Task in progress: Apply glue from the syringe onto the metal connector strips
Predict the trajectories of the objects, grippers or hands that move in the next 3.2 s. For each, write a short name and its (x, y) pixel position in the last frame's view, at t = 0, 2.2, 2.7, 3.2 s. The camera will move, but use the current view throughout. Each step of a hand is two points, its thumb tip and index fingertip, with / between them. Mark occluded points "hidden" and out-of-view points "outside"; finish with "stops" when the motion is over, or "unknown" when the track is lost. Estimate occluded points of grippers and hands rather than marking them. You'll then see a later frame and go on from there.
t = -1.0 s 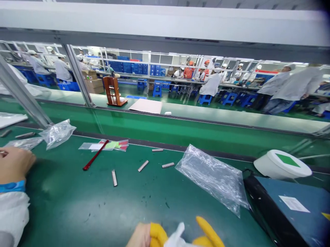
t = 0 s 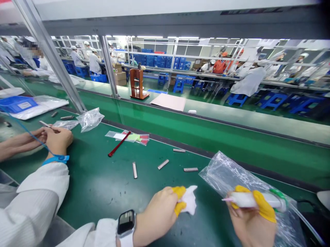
white glue syringe with pink tip: hidden (240, 204) (241, 203) (215, 195)

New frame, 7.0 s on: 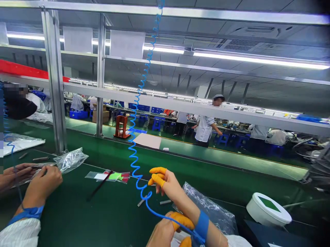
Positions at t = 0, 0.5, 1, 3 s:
right hand: (151, 174)/(151, 173) (156, 215)/(154, 198) outside/(158, 225) unknown

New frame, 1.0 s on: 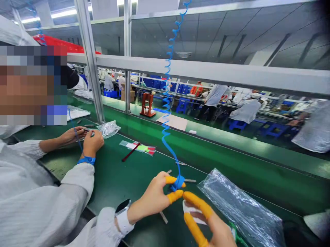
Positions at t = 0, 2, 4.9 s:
left hand: (183, 193)/(184, 186) (178, 176)/(177, 173) unknown

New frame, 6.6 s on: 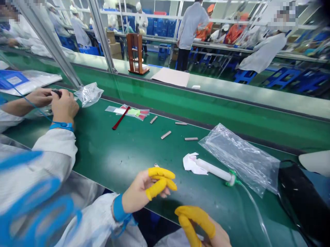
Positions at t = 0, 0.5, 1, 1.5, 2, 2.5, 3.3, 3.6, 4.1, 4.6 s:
white glue syringe with pink tip: (214, 170) (214, 170) (217, 171) (219, 199) (235, 210) (280, 196) (255, 200) (266, 209) (272, 208) (217, 181)
metal connector strip: hidden (163, 171) (163, 171) (163, 171) (163, 171) (163, 171) (162, 175) (163, 173) (162, 175) (164, 181)
left hand: (169, 184)/(174, 178) (151, 181)/(157, 170) (161, 170)/(165, 162) (193, 201)/(192, 181) (232, 201)/(229, 196) (157, 175)/(161, 161) (160, 175)/(163, 168) (163, 171)/(162, 165) (160, 175)/(161, 169) (167, 187)/(168, 177)

